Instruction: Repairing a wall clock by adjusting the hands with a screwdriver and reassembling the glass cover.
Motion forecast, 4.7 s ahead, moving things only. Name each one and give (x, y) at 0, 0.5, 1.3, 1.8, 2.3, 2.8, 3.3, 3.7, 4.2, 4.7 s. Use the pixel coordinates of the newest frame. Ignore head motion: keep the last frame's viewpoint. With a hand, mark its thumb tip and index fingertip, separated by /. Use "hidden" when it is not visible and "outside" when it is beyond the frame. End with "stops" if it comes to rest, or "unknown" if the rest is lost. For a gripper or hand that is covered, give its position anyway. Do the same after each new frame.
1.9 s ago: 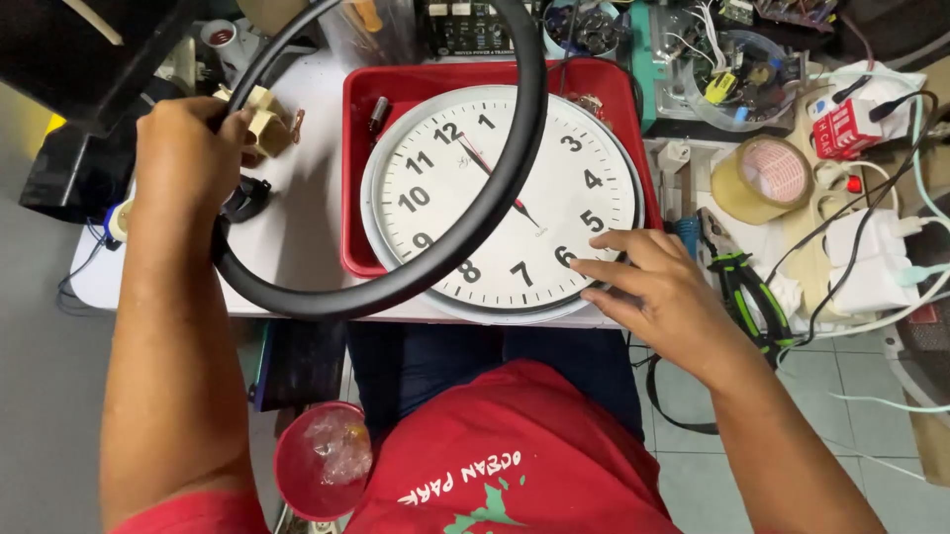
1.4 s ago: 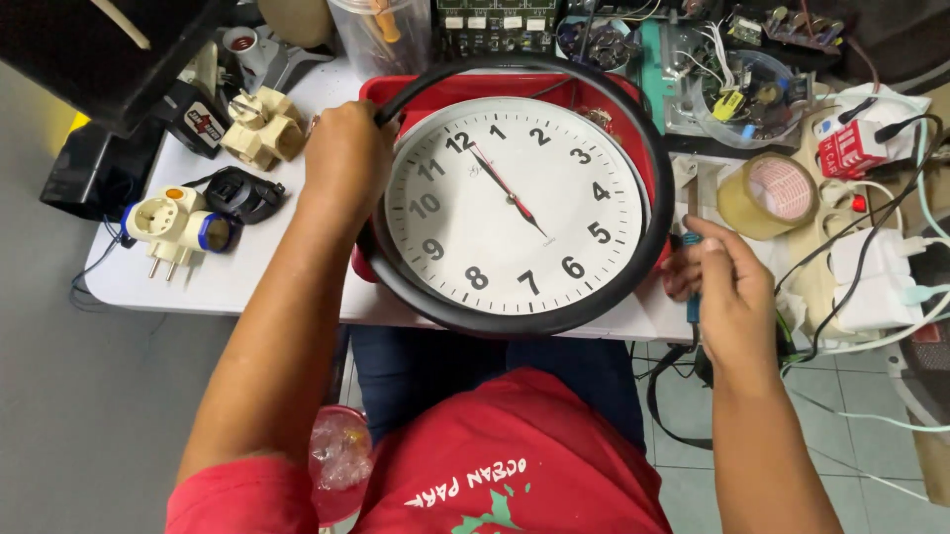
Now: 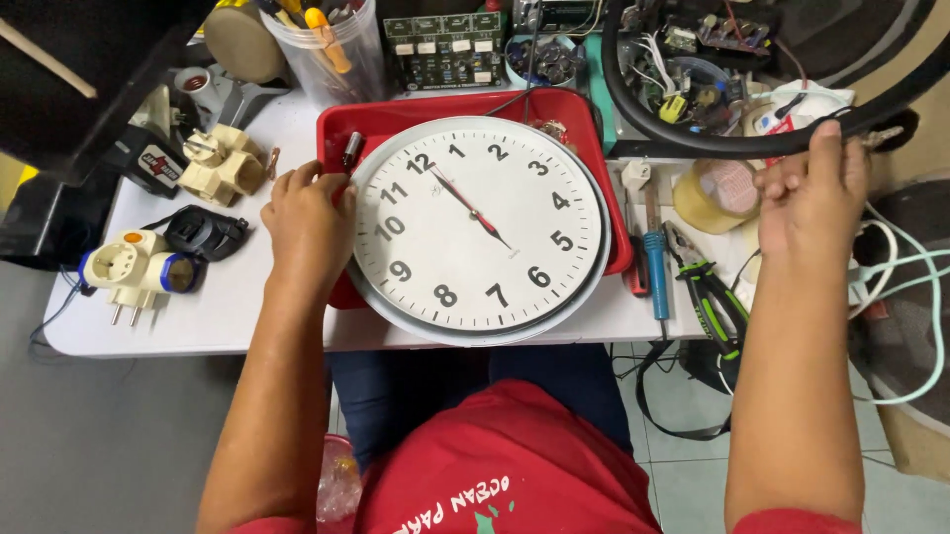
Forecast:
black clock rim: (779, 22) (741, 49) (722, 102) stops
clear round glass cover: (477, 220) (477, 220) (479, 223) (478, 210) (550, 133) (719, 83) (727, 81) (714, 81) stops
left hand: (349, 190)/(351, 183) (355, 202)/(349, 180) (350, 194)/(347, 188) (338, 174)/(341, 162) (394, 129)/(395, 116) (510, 72)/(502, 45) (500, 162)/(507, 154) (410, 211)/(416, 190) (344, 267)/(335, 243) (340, 211)/(324, 192)
right hand: (831, 124)/(818, 146) (807, 179)/(804, 185) (615, 242)/(602, 232) (619, 247)/(612, 221) (689, 212)/(681, 181) (816, 142)/(809, 117) (801, 128)/(835, 111) (764, 139)/(790, 109) (740, 137)/(770, 118) (739, 130)/(764, 97)

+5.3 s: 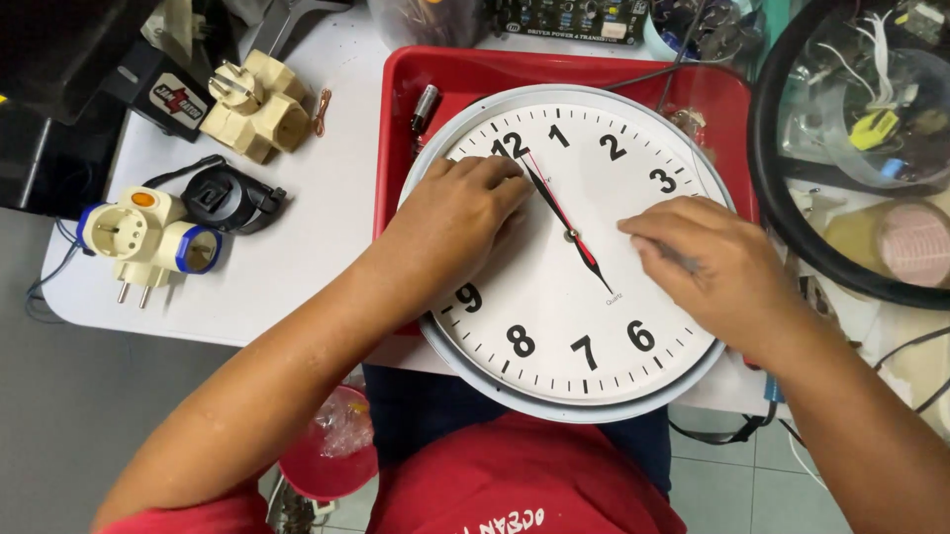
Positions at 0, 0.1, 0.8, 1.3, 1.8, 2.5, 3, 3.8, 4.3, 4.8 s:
left hand: (518, 210)/(525, 194) (520, 220)/(537, 192) (523, 235)/(551, 204) (520, 235)/(551, 205) (520, 240)/(561, 215) (524, 243)/(562, 215) (510, 205)/(499, 186) (523, 206)/(517, 154) (466, 199)/(447, 147) (395, 250)/(397, 210)
right hand: (639, 243)/(623, 228) (620, 243)/(601, 231) (595, 252)/(572, 238) (599, 246)/(579, 237) (599, 246)/(575, 233) (596, 245)/(575, 234) (598, 246)/(576, 237) (613, 245)/(593, 228) (639, 263)/(625, 244) (607, 389)/(582, 373)

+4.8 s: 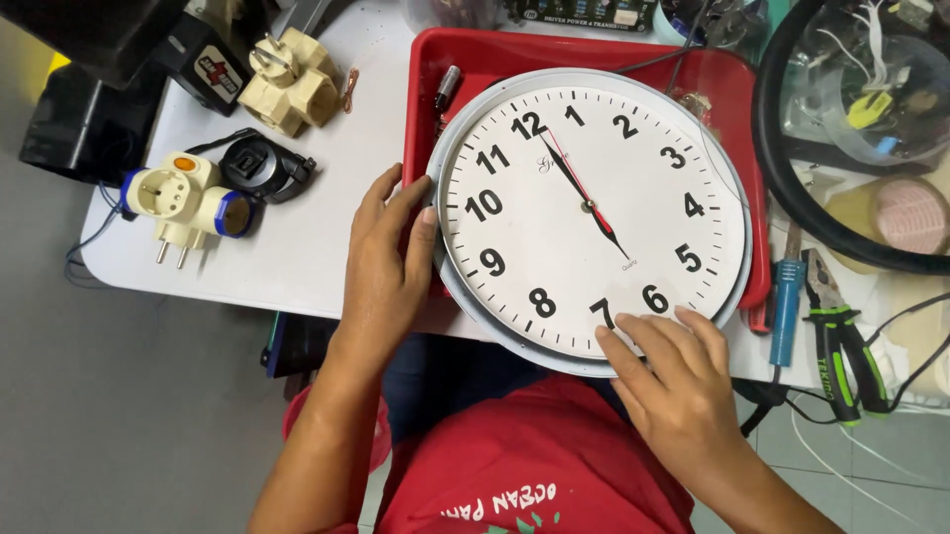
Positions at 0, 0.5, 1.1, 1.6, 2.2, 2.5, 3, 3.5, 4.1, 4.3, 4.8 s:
white wall clock: (588, 212) (583, 281) (643, 299) (646, 307) (627, 307) (595, 283) (593, 271) (589, 254) stops
red and black screwdriver: (760, 309) (760, 309) (760, 309) (760, 309) (760, 309) (760, 309) (760, 309) (760, 309) (768, 304) (808, 343) (873, 422)
left hand: (427, 214)/(426, 180) (421, 252)/(374, 171) (490, 306)/(490, 302) (491, 310)/(492, 306) (466, 311)/(471, 311) (434, 287)/(446, 259) (437, 289)/(444, 243) (446, 308)/(451, 264) (443, 313)/(451, 289) (441, 316)/(449, 286) (489, 368)/(467, 278)
right hand: (623, 353)/(601, 335) (692, 376)/(744, 364) (755, 312)/(818, 320) (766, 308)/(820, 323) (743, 326)/(795, 338) (700, 344)/(730, 340) (790, 378)/(773, 305) outside (742, 328)/(774, 317) (772, 343)/(813, 342) (846, 416)/(865, 394)

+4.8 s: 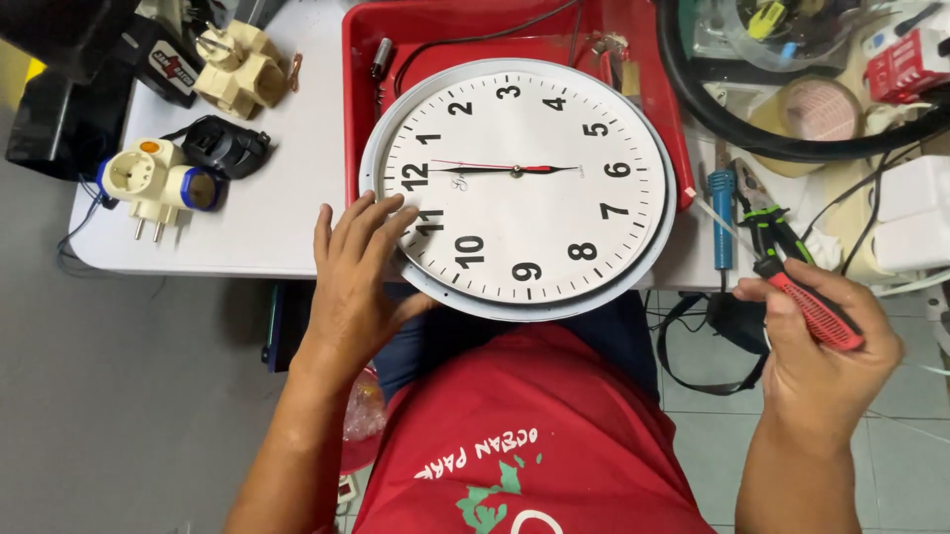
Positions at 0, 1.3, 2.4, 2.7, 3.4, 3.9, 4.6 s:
red and black screwdriver: (781, 276) (535, 243) (524, 226) stops
left hand: (448, 298)/(412, 212) (530, 169)/(521, 147) stops
right hand: (774, 290)/(790, 269) (528, 251)/(516, 224) (517, 245)/(511, 199) stops

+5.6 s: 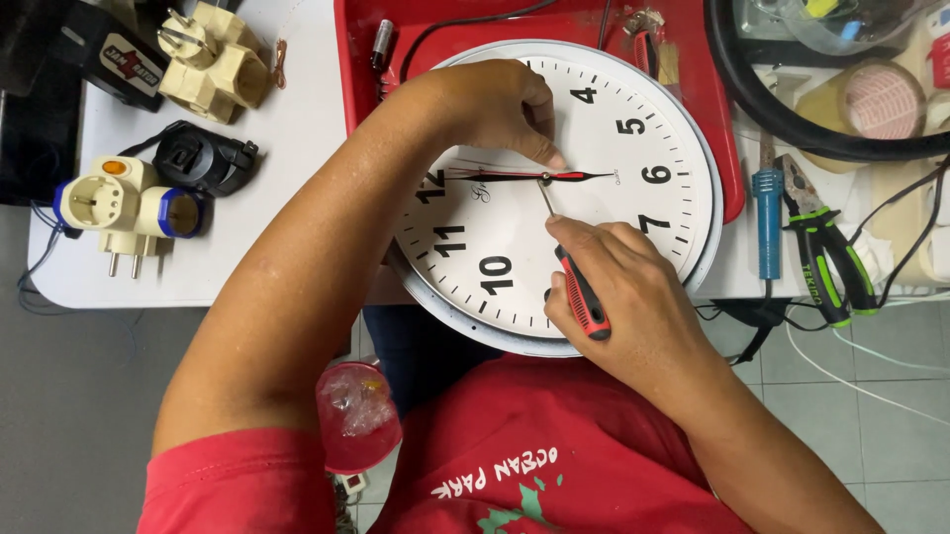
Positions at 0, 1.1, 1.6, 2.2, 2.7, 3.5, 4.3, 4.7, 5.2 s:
white wall clock: (546, 187) (546, 187) (545, 185) (545, 186) (546, 187) (559, 188) (557, 200) (554, 219) (558, 218)
red and black screwdriver: (570, 267) (583, 264) (664, 273) (691, 279) (687, 277) (738, 322) (711, 308) (707, 335) (713, 336)
left hand: (559, 172)/(539, 145) (480, 123)/(480, 130) (441, 204)/(430, 163) (440, 213)/(435, 164) (445, 210)/(431, 163) (462, 288)/(468, 262) (470, 282)/(394, 280) (457, 295)/(374, 295) (462, 294)/(379, 290)
right hand: (558, 278)/(550, 227) (564, 277)/(560, 227) (650, 275)/(644, 231) (674, 281)/(671, 237) (668, 280)/(668, 238) (717, 276)/(755, 239) (700, 251)/(726, 231) (695, 264)/(727, 248) (701, 269)/(728, 248)

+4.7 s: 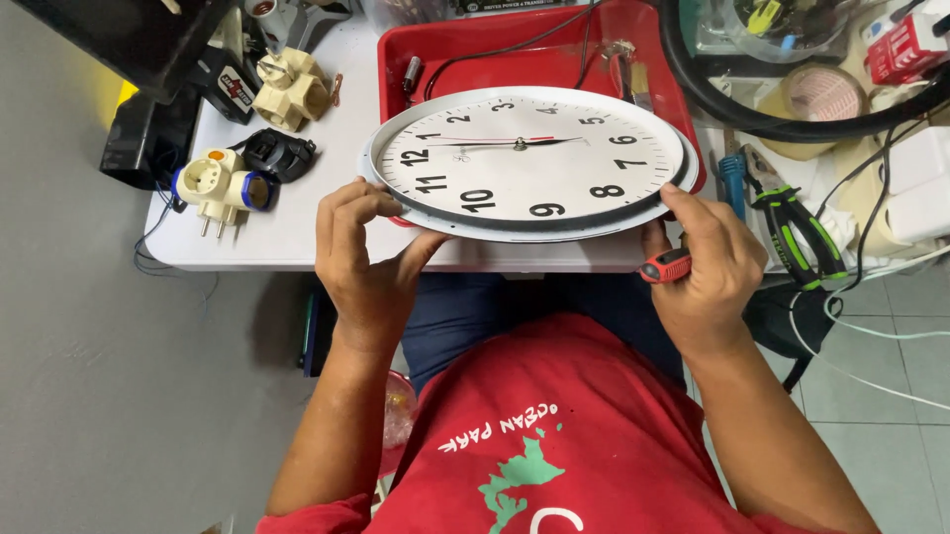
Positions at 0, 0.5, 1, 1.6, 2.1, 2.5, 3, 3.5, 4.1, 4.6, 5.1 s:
red and black screwdriver: (663, 266) (668, 265) (673, 265) (674, 265) (682, 262) (675, 268) (657, 285) (645, 296) (695, 295) (707, 240) (639, 214)
left hand: (453, 222)/(390, 211) (457, 222)/(394, 209) (453, 224)/(399, 210) (452, 222)/(398, 208) (462, 228)/(410, 217) (462, 240)/(410, 223) (469, 255)/(425, 252) (466, 266)/(432, 259) (469, 292)/(431, 257) (450, 223)/(425, 212) (464, 226)/(444, 199)
right hand: (651, 210)/(667, 185) (654, 211)/(668, 186) (663, 210)/(680, 190) (669, 207)/(682, 190) (674, 207)/(690, 185) (667, 217)/(678, 199) (642, 237)/(656, 219) (633, 256)/(642, 243) (687, 254)/(691, 236) (687, 203)/(680, 178) (643, 213)/(617, 171)

